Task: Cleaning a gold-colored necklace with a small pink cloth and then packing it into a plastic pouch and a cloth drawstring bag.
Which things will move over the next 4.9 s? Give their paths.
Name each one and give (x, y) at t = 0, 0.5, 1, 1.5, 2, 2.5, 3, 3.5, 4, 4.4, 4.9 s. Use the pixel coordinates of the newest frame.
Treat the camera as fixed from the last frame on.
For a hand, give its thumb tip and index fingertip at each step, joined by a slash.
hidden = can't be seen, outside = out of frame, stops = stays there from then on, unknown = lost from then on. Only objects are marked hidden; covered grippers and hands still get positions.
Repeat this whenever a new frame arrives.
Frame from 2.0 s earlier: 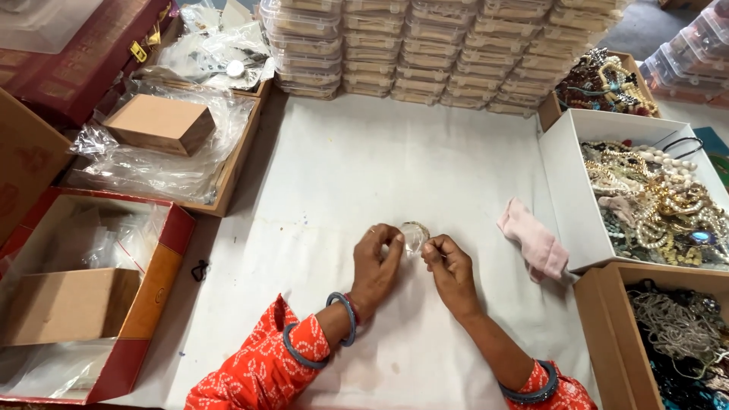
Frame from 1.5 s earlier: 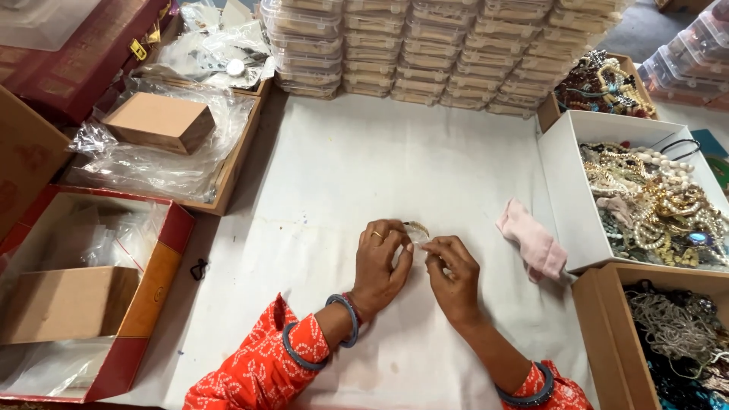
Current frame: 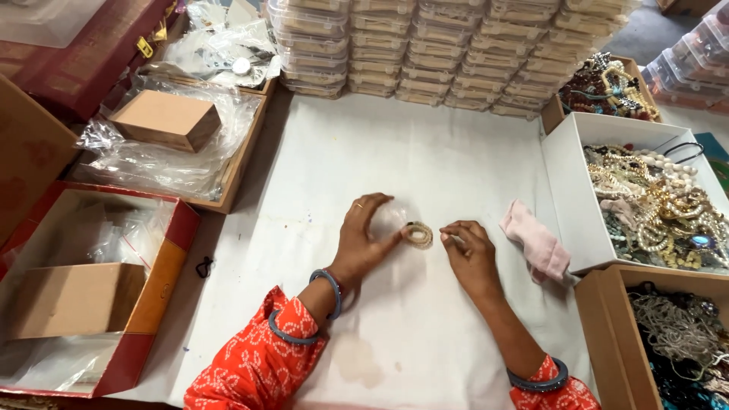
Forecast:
coiled gold necklace: (418, 236) (414, 234) (416, 236) (425, 237) (447, 238) (416, 221) (421, 230) (411, 233) (411, 229) (404, 231) (397, 232)
small clear plastic pouch: (393, 216) (389, 216) (388, 218) (394, 219) (405, 229) stops
left hand: (409, 233)/(392, 200) (402, 228)/(387, 196) (403, 229)/(387, 197) (407, 234)/(393, 201) (415, 247)/(404, 208) (415, 247)/(402, 208) (415, 251)/(403, 211) (417, 252)/(408, 205) (416, 253)/(409, 208) (418, 251)/(409, 205) (417, 247)/(407, 201)
right hand: (444, 234)/(442, 229) (419, 229)/(427, 221) (422, 234)/(429, 225) (433, 233)/(444, 229) (455, 231)/(456, 222) (428, 213)/(428, 204) (429, 224)/(430, 219) (420, 225)/(418, 219) (422, 223)/(419, 215) (417, 225)/(417, 213) (416, 225)/(416, 212)

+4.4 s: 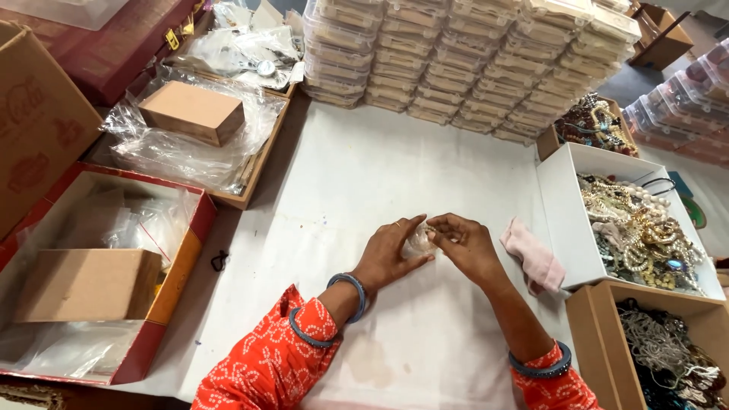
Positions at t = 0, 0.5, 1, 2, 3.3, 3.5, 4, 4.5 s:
coiled gold necklace: (421, 238) (417, 239) (414, 238) (430, 253) (430, 252) (436, 249) (423, 249) (434, 245)
small clear plastic pouch: (418, 239) (417, 238) (414, 236) (431, 248) (432, 250) (440, 248) (426, 248) (439, 245)
left hand: (431, 259)/(425, 215) (430, 255)/(424, 210) (431, 252)/(422, 208) (414, 229)/(418, 215) (417, 235)/(418, 244) (406, 223)/(410, 239) (415, 231)/(417, 245) (403, 232)/(402, 222)
right hand: (430, 234)/(429, 223) (429, 234)/(428, 222) (427, 229)/(424, 216) (449, 243)/(447, 237) (445, 243)/(443, 243) (453, 239)/(449, 241) (440, 247)/(437, 244) (456, 247)/(457, 235)

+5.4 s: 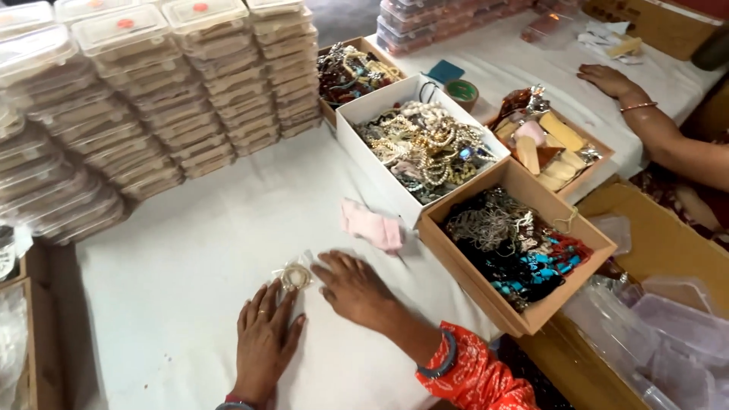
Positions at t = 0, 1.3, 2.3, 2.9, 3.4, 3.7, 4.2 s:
small pink cloth: (371, 225) (352, 224) (340, 252) (340, 252) (340, 252) (340, 252) hidden
left hand: (302, 319)/(291, 286) (299, 321)/(288, 289) (293, 322)/(280, 291) outside outside outside outside
right hand: (323, 291)/(315, 265) (356, 251)/(355, 219) (356, 283)/(350, 266) (284, 296)/(266, 269) (290, 281)/(274, 258) (292, 273)/(279, 251) (299, 268)/(283, 241)

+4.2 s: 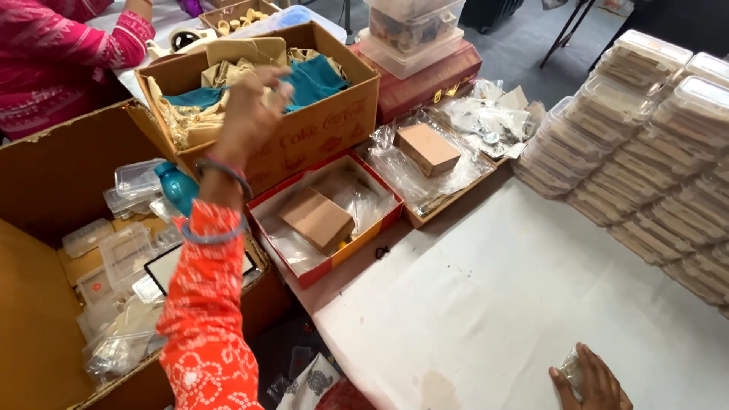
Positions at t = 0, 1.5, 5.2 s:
left hand: (290, 91)/(290, 74) (234, 41)/(234, 38) (237, 81)/(227, 74)
right hand: (555, 372)/(579, 348) (553, 372)/(555, 362) unknown

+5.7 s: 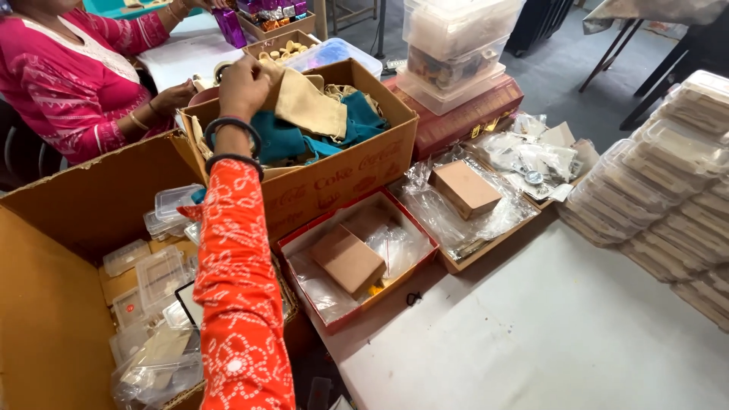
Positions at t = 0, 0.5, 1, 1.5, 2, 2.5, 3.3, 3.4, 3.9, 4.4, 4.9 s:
cream cloth drawstring bag: (269, 82) (307, 51) (550, 375) (545, 353) (559, 371) (567, 392) (565, 391) (564, 390) (559, 391) (563, 394) (566, 394)
left hand: (265, 77)/(260, 77) (299, 39)/(298, 28) (561, 371)/(572, 358) outside/(542, 388) outside/(555, 403) (569, 409)/(565, 404) outside outside outside outside outside

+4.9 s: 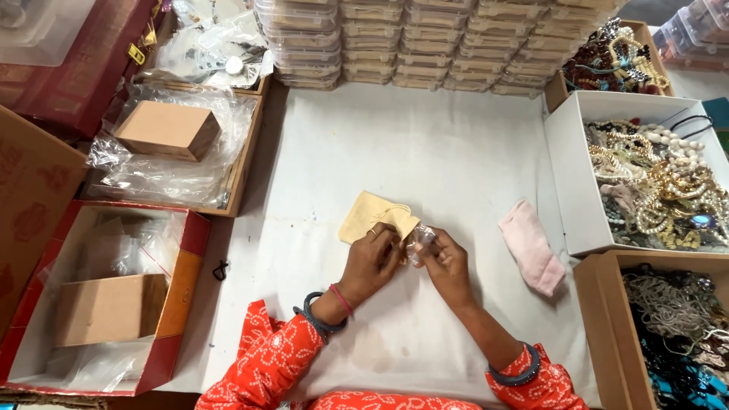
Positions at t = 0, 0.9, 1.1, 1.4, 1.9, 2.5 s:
cream cloth drawstring bag: (378, 221) (396, 234) (397, 243) (412, 245) (408, 247) (402, 231)
left hand: (400, 245)/(397, 241) (424, 262)/(421, 260) (426, 270)/(426, 267) (383, 223)/(383, 210) (388, 224)/(393, 210) (381, 215)/(394, 210)
right hand: (419, 246)/(418, 233) (422, 255)/(415, 237) (422, 254)/(418, 245) (423, 248)/(424, 239) (429, 249)/(428, 241) (446, 224)/(446, 201)

